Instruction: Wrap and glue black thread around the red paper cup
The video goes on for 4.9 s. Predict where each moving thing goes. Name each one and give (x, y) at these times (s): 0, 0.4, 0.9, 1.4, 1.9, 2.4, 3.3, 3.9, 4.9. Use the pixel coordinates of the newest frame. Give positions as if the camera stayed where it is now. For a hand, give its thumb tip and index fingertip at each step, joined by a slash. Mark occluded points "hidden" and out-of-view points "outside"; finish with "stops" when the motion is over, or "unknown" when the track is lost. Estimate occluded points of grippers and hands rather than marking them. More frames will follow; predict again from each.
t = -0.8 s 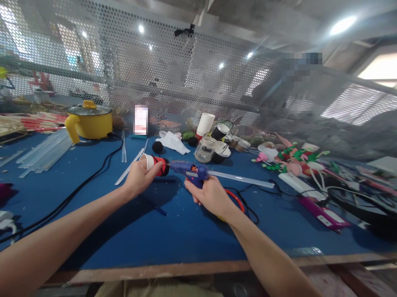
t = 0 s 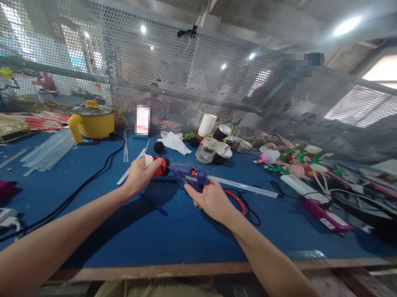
left hand: (160, 160)/(149, 170) (158, 159)/(149, 170) (160, 160)/(149, 170) (161, 161)/(148, 171) (164, 165)/(155, 178) (165, 164)/(154, 177) (160, 160)/(147, 171) (160, 159)/(154, 170) (164, 165)/(152, 178)

